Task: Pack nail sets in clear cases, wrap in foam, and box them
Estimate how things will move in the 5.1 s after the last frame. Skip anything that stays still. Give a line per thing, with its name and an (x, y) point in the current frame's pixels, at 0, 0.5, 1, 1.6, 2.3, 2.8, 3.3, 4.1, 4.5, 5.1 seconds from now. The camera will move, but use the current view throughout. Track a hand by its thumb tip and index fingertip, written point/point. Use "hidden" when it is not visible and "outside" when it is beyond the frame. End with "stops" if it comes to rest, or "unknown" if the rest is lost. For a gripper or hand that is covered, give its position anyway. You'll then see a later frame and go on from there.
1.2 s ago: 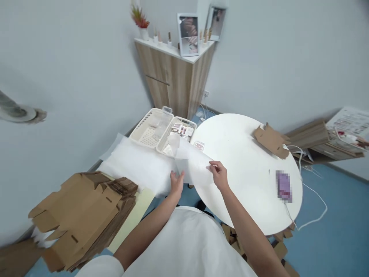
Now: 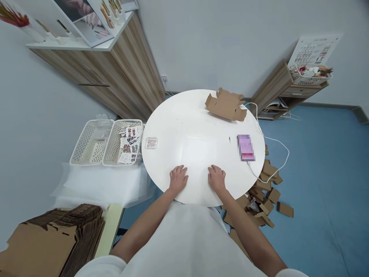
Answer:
white foam sheet: (197, 159) (185, 155) (185, 155) (185, 155) (198, 166) (196, 165) (195, 170) (196, 169) (193, 174) (193, 172)
clear case with nails: (152, 143) (152, 143) (152, 143) (190, 161) (198, 173) (196, 180) (196, 180) (194, 181) hidden hidden
left hand: (187, 176)/(189, 170) (170, 162)/(165, 153) (151, 154)/(147, 145) (181, 174)/(185, 162) (189, 184)/(192, 175) (188, 188)/(187, 185) (184, 187)/(184, 189) (189, 190)/(194, 183) (191, 187)/(192, 184) (189, 171)/(191, 171)
right hand: (211, 175)/(207, 169) (191, 163)/(192, 155) (156, 156)/(157, 143) (198, 174)/(195, 163) (204, 185)/(201, 179) (201, 187)/(199, 188) (204, 195)/(202, 194) (196, 190)/(197, 184) (197, 188)/(198, 185) (202, 175)/(201, 173)

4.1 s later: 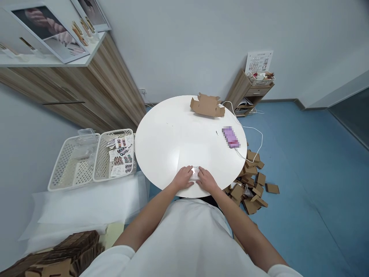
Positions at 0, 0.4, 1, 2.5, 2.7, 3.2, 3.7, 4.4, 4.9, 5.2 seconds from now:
white foam sheet: (194, 163) (193, 167) (192, 167) (190, 166) (189, 166) (189, 166) (191, 166) (192, 166) (191, 173) (190, 170)
left hand: (192, 182)/(195, 175) (193, 178)/(193, 177) (188, 167)/(189, 167) (185, 176)/(182, 166) (182, 177)/(174, 170) (186, 171)/(185, 172) (192, 181)/(195, 174) (191, 179)/(192, 167) (187, 176)/(188, 173) (185, 173)/(183, 168)
right hand: (198, 182)/(197, 177) (199, 178)/(199, 176) (200, 167)/(198, 166) (199, 172)/(196, 168) (199, 175)/(197, 167) (197, 175)/(194, 168) (196, 168)/(195, 167) (195, 181)/(190, 169) (195, 174)/(194, 175) (197, 172)/(196, 165)

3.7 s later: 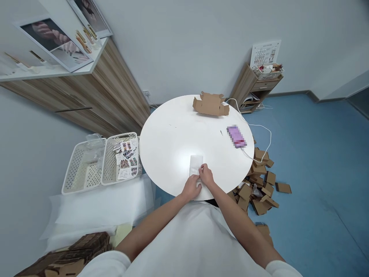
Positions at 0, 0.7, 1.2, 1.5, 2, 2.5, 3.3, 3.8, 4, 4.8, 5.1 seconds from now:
white foam sheet: (196, 168) (197, 168) (196, 175) (195, 172) (195, 171) (194, 170) (149, 147) stops
left hand: (197, 183)/(200, 176) (196, 182)/(197, 169) (192, 179)/(193, 175) (190, 176)/(187, 171) (190, 174)/(187, 171) (189, 175)/(187, 172) (153, 160)/(148, 151) (156, 163)/(147, 153) (158, 168)/(148, 159) (137, 220)/(134, 213) (97, 271)/(93, 264)
right hand: (201, 170)/(200, 169) (200, 184)/(194, 172) (199, 176)/(199, 178) (202, 174)/(201, 167) (203, 177)/(201, 170) (200, 172)/(201, 170) (156, 150)/(157, 147) (157, 154)/(161, 147) (162, 159)/(166, 153) (142, 206)/(142, 202) (101, 252)/(95, 243)

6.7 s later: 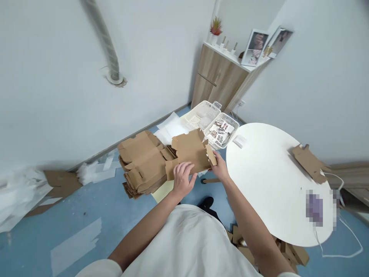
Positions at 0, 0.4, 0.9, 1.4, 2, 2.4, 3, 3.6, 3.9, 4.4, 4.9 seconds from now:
brown cardboard mailer box: (190, 154) (246, 167) (272, 187) (266, 186) (265, 183) (265, 183) (262, 181) (258, 180) (260, 181) (259, 181) (262, 182)
left hand: (195, 174)/(194, 166) (225, 169)/(216, 160) (250, 178)/(249, 176) (253, 183)/(249, 169) (250, 187)/(258, 186) (251, 188)/(265, 179) (250, 188)/(250, 168) (241, 178)/(240, 171) (248, 178)/(246, 173) (247, 177)/(246, 173) (254, 193)/(256, 172)
right hand: (210, 163)/(210, 152) (271, 180)/(271, 171) (299, 208)/(296, 203) (284, 210)/(285, 206) (281, 189)/(278, 184) (282, 196)/(278, 187) (261, 203)/(270, 185) stops

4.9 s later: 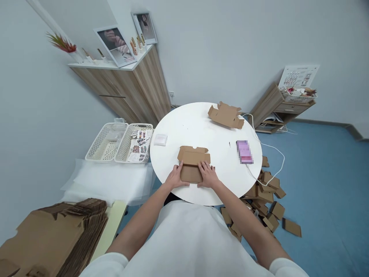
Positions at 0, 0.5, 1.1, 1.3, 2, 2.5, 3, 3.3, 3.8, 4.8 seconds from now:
white foam sheet: (160, 140) (160, 140) (160, 140) (160, 140) (160, 140) (160, 139) (167, 145) (188, 164) (193, 169) (191, 171)
left hand: (188, 183)/(182, 162) (187, 184)/(183, 162) (188, 186)/(185, 162) (185, 185)/(184, 163) (184, 180)/(182, 159) (161, 141)/(155, 136) (166, 147)/(165, 142) (185, 168)/(186, 160) (189, 171)/(191, 165) (180, 165)/(185, 156)
right hand: (198, 188)/(198, 164) (211, 178)/(217, 169) (204, 176)/(207, 172) (205, 179)/(206, 175) (202, 172)/(209, 168) (207, 171)/(215, 169) (201, 172)/(207, 167) (192, 166)/(194, 161) (198, 172)/(196, 170) (205, 169)/(206, 159)

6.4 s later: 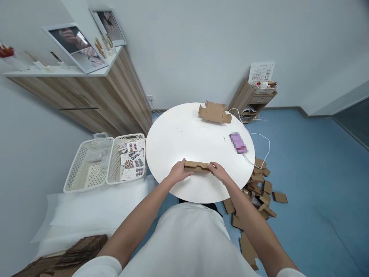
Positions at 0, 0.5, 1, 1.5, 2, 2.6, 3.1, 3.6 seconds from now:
left hand: (191, 170)/(187, 161) (187, 163)/(186, 155) (180, 162)/(184, 158) (182, 167)/(184, 159) (181, 167)/(184, 160) (183, 164)/(181, 157) (183, 178)/(184, 168) (193, 181)/(190, 166)
right hand: (209, 167)/(210, 164) (208, 159)/(207, 159) (208, 161)/(207, 156) (208, 161)/(204, 156) (208, 165)/(204, 159) (207, 164)/(207, 157) (209, 178)/(208, 172) (211, 179)/(214, 169)

